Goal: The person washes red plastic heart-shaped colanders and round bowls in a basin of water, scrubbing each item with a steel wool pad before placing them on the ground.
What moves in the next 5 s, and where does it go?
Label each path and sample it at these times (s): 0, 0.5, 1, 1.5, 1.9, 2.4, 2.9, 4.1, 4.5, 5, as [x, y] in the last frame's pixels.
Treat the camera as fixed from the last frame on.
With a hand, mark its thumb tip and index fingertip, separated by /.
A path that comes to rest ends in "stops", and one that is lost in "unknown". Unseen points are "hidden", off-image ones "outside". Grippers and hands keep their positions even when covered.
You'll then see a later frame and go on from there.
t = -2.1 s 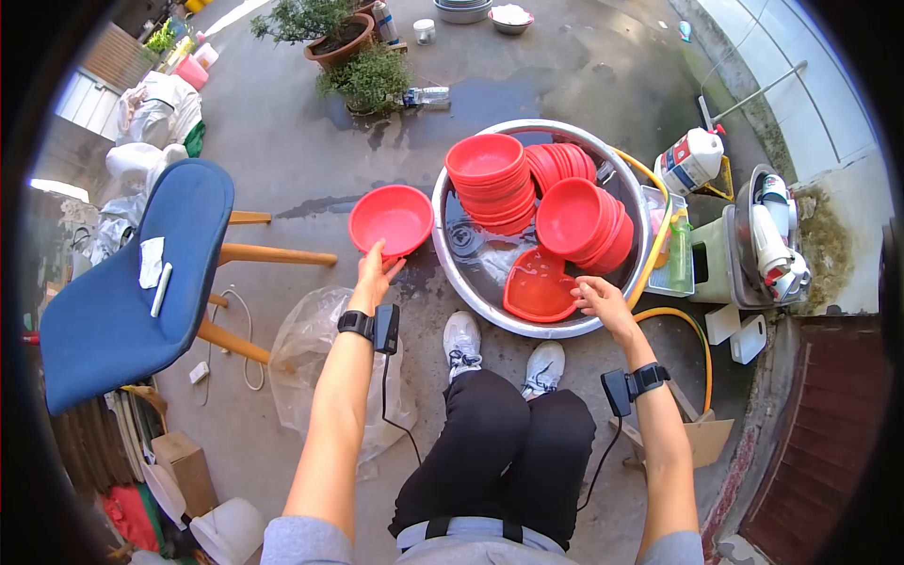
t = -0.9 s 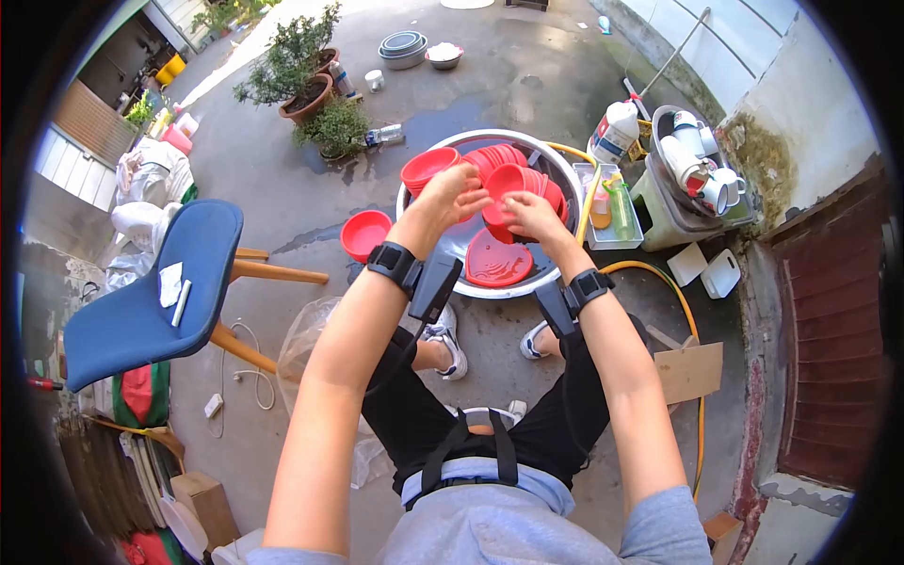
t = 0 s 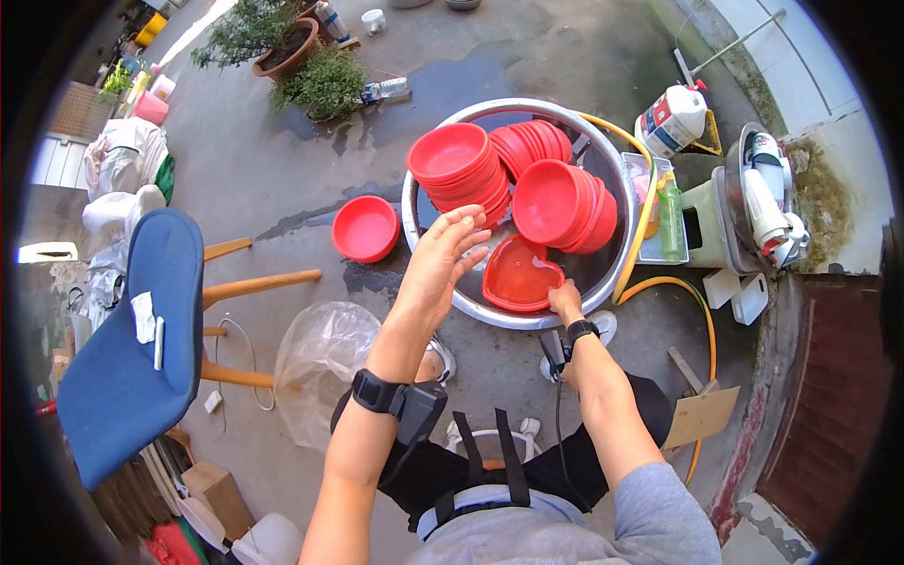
red heart-shaped colander: [521, 275] [503, 268] [503, 214] [501, 214] [576, 197] [521, 290] [513, 358] stops
pinkish-red heart-shaped colander: hidden hidden hidden hidden [491, 202] [459, 185] [505, 188] [521, 181] [542, 235] [526, 293]
red heart-shaped colander: hidden hidden hidden hidden hidden hidden hidden hidden [436, 167] [495, 179]
red heart-shaped colander: hidden [496, 270] [502, 205] [495, 198] [487, 200] [456, 183] [499, 184] [500, 176] [431, 165] [488, 176]
left hand: [467, 216]/[478, 208] [480, 222]/[488, 215] [501, 217]/[504, 220] [499, 215]/[508, 213] [480, 213]/[489, 208] [453, 196]/[459, 190] [499, 220]/[506, 209] [506, 221]/[510, 202] [433, 191]/[439, 176] [493, 214]/[496, 195]
right hand: [549, 288]/[567, 282] [505, 267]/[526, 261] [501, 253]/[528, 233] [524, 254]/[531, 245] [594, 207]/[601, 209] [534, 268]/[539, 260] [509, 247]/[515, 239] [527, 238]/[539, 232] [551, 247]/[567, 245] [530, 229]/[534, 221]

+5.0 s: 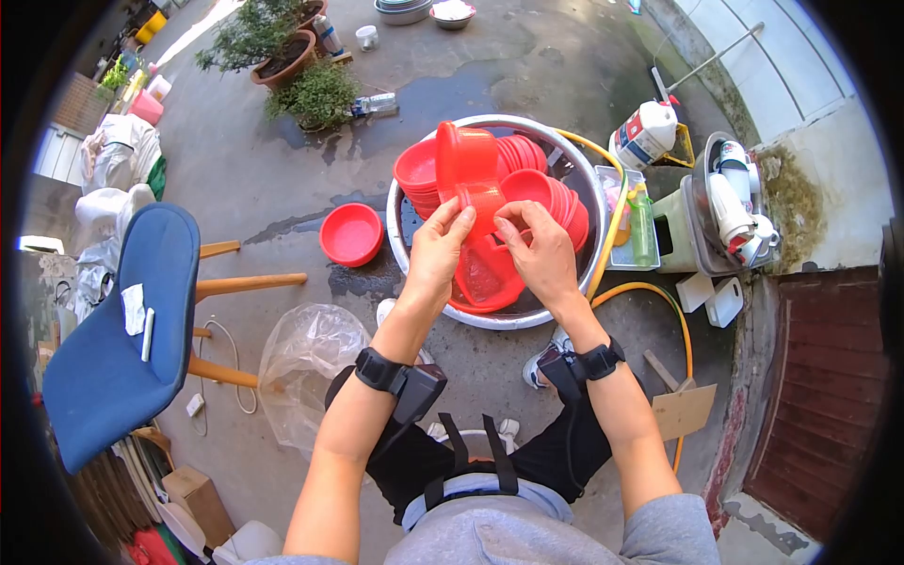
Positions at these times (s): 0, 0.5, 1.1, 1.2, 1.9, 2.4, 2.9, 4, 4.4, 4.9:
red heart-shaped colander: [473, 301] [473, 301] [473, 301] [473, 301] [473, 301] [473, 301] [473, 301] [473, 250] [479, 210] [480, 208]
pinkish-red heart-shaped colander: [489, 274] [489, 274] [489, 274] [489, 274] [489, 274] [493, 266] [473, 248] [513, 250] [483, 251] [491, 276]
red heart-shaped colander: [473, 177] [499, 175] [532, 199] [534, 195] [524, 193] stops
red heart-shaped colander: [468, 177] [500, 175] [482, 172] [457, 171] [522, 199] [574, 195] [525, 253] [511, 289] [488, 299] [493, 291]
left hand: [470, 209]/[474, 195] [498, 233]/[489, 212] [451, 201]/[454, 190] [435, 198]/[435, 187] [515, 257]/[516, 237] [467, 285]/[452, 273] [445, 262]/[439, 259] [447, 279]/[438, 270] [435, 246]/[427, 239] [443, 255]/[436, 240]
right hand: [503, 222]/[507, 216] [507, 219]/[505, 220] [540, 226]/[554, 223] [542, 223]/[556, 219] [538, 214]/[560, 214] [589, 221]/[610, 207] [563, 239]/[566, 228] [537, 285]/[542, 270] [507, 273]/[510, 267] [511, 283]/[512, 288]

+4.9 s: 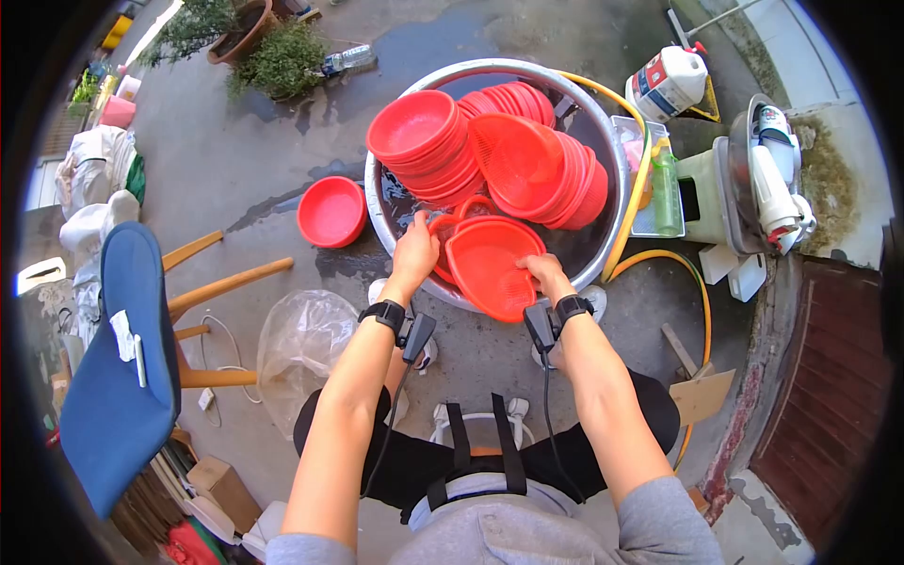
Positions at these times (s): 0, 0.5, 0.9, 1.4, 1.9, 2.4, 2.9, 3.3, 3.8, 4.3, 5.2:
red heart-shaped colander: [455, 226] [462, 241] [457, 238] [446, 234] [438, 196] [412, 185] [464, 192] [483, 201] [508, 214] [424, 214] [440, 212]
pinkish-red heart-shaped colander: [492, 257] [501, 258] [502, 256] [515, 255] [545, 256] [492, 261] [582, 264] [598, 259] [620, 277] [559, 257] [437, 223]
red heart-shaped colander: [496, 267] [500, 261] [501, 259] [500, 261] [497, 300] [498, 299] [501, 268] [512, 270] [532, 281] [540, 248] [536, 228]
left hand: [432, 234]/[424, 216] [450, 248]/[442, 234] [453, 248]/[445, 246] [431, 253]/[411, 234] [394, 233]/[376, 193] [377, 221]/[342, 175] [448, 248]/[392, 186] [470, 275]/[421, 183] [501, 299]/[467, 183] [396, 226]/[333, 169] [427, 223]/[412, 170]
right hand: [515, 259]/[518, 262] [525, 249]/[533, 259] [524, 252]/[525, 257] [530, 272]/[525, 274] [532, 296]/[553, 279] [534, 288]/[537, 280] [527, 269]/[525, 254] [531, 260]/[533, 249] [537, 253]/[539, 239] [578, 235]/[571, 196] [565, 202]/[646, 138]

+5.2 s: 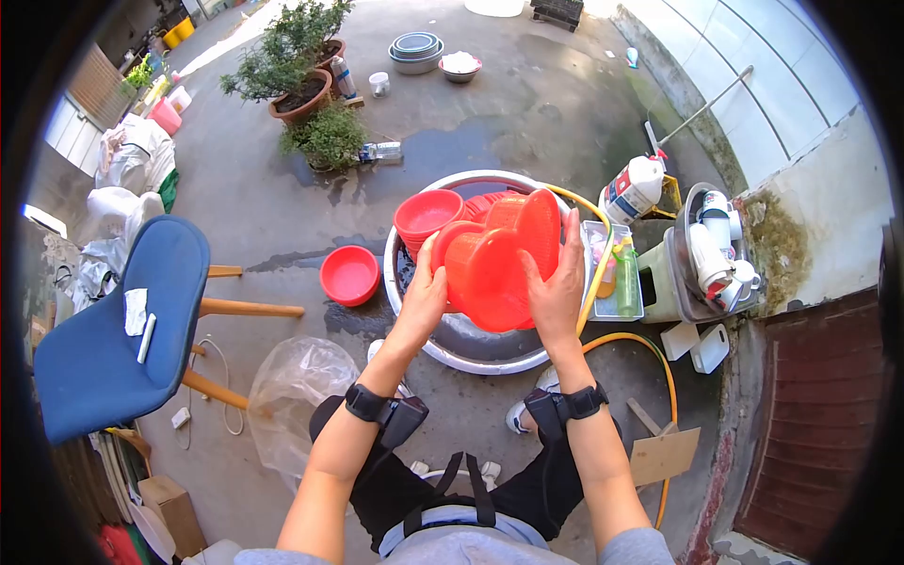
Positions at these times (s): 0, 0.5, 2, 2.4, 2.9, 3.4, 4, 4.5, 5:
red heart-shaped colander: [455, 258] [460, 224] [441, 215] [452, 219] [455, 221] hidden hidden hidden hidden
pinkish-red heart-shaped colander: [455, 258] [460, 224] [441, 212] [452, 221] [455, 223] [395, 198] [416, 207] [506, 228] [560, 230]
red heart-shaped colander: [511, 264] [508, 268] [585, 203] [581, 198] [579, 198] [568, 199] [548, 209] [505, 283] [512, 283]
left hand: [446, 263]/[439, 233] [435, 255]/[411, 218] [397, 250]/[377, 209] [404, 237]/[379, 194] [403, 238]/[375, 196] [363, 237]/[355, 219] [392, 242]/[391, 240] [469, 259]/[470, 248] [477, 251]/[473, 236]
right hand: [529, 251]/[572, 211] [561, 243]/[572, 238] [610, 243]/[616, 248] [597, 243]/[605, 241] [593, 244]/[602, 241] [590, 243]/[597, 238] [578, 249]/[579, 246] [555, 261]/[557, 254] [566, 259]/[574, 254]

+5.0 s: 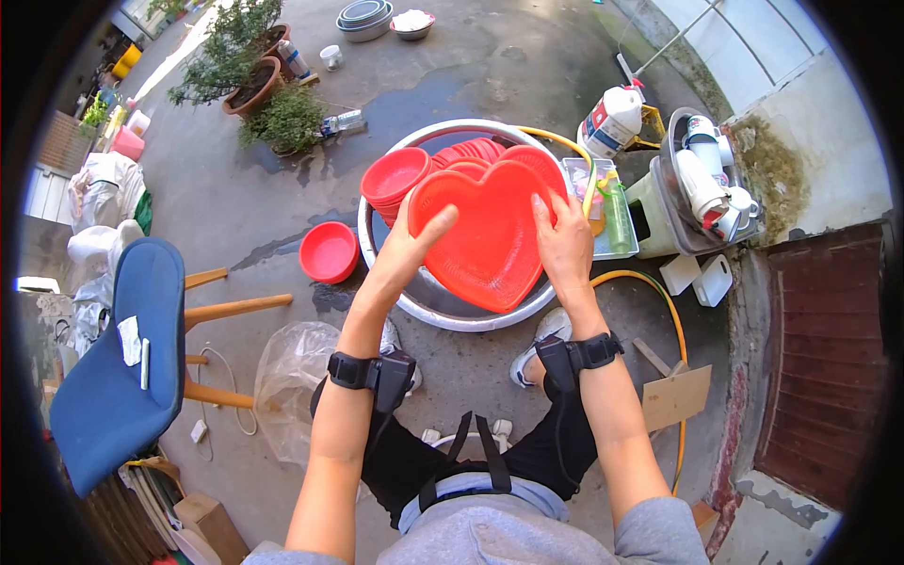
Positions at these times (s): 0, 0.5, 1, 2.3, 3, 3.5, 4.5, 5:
pinkish-red heart-shaped colander: [530, 169] [639, 202] [629, 213] [600, 199] stops
red heart-shaped colander: [480, 233] [429, 181] [452, 197] [430, 210] [403, 190] [432, 190] [456, 194] [442, 213]
steel wool pad: hidden hidden hidden [506, 278] [484, 233] [421, 204] [454, 202] [458, 195]
left hand: [432, 205]/[432, 189] [380, 196]/[389, 192] [408, 206]/[414, 203] [382, 218]/[389, 215] [358, 208]/[354, 194] [377, 201]/[390, 190] [447, 230]/[459, 179] [452, 219]/[460, 172]
right hand: [538, 199]/[548, 193] [663, 212]/[674, 199] [637, 233]/[645, 227] [506, 289]/[505, 276] [517, 250]/[500, 235] [456, 231]/[444, 200] [498, 226]/[512, 174] [495, 241]/[497, 180]

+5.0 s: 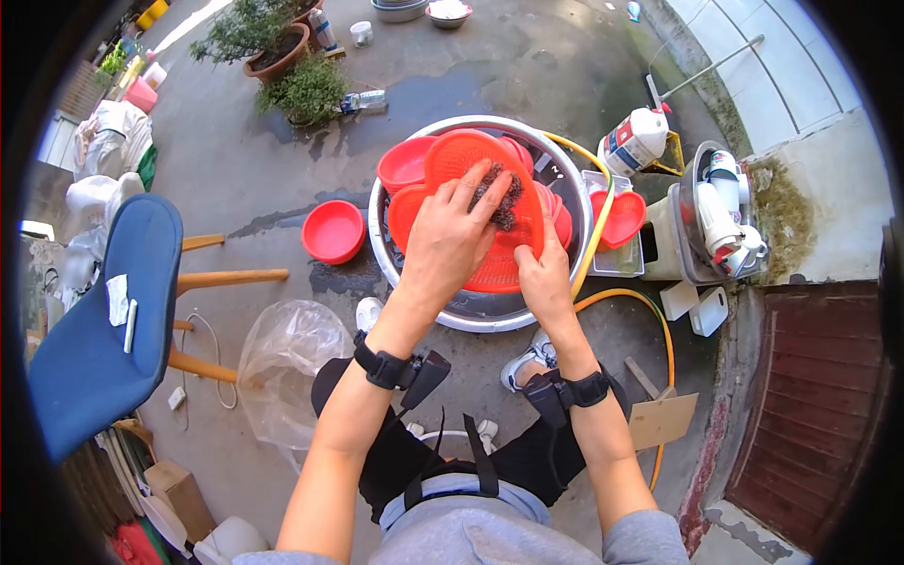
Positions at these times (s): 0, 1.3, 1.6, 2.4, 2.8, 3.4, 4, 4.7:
red heart-shaped colander: [473, 212] [464, 214] [458, 228] [462, 225] [458, 231] [456, 231] [502, 189] [497, 161]
steel wool pad: [496, 196] [509, 233] [468, 192] [494, 218] [466, 193] [477, 202] [466, 203] [431, 203]
left hand: [484, 220]/[503, 174] [501, 240]/[513, 213] [469, 202]/[467, 174] [493, 224]/[497, 195] [470, 203]/[461, 175] [476, 209]/[463, 184] [466, 209]/[455, 171] [399, 182]/[423, 165]
right hand: [523, 248]/[534, 187] [519, 255]/[526, 192] [510, 264]/[513, 197] [514, 260]/[516, 195] [508, 267]/[509, 197] [509, 264]/[508, 196] [539, 232]/[554, 184] [579, 203]/[571, 185]

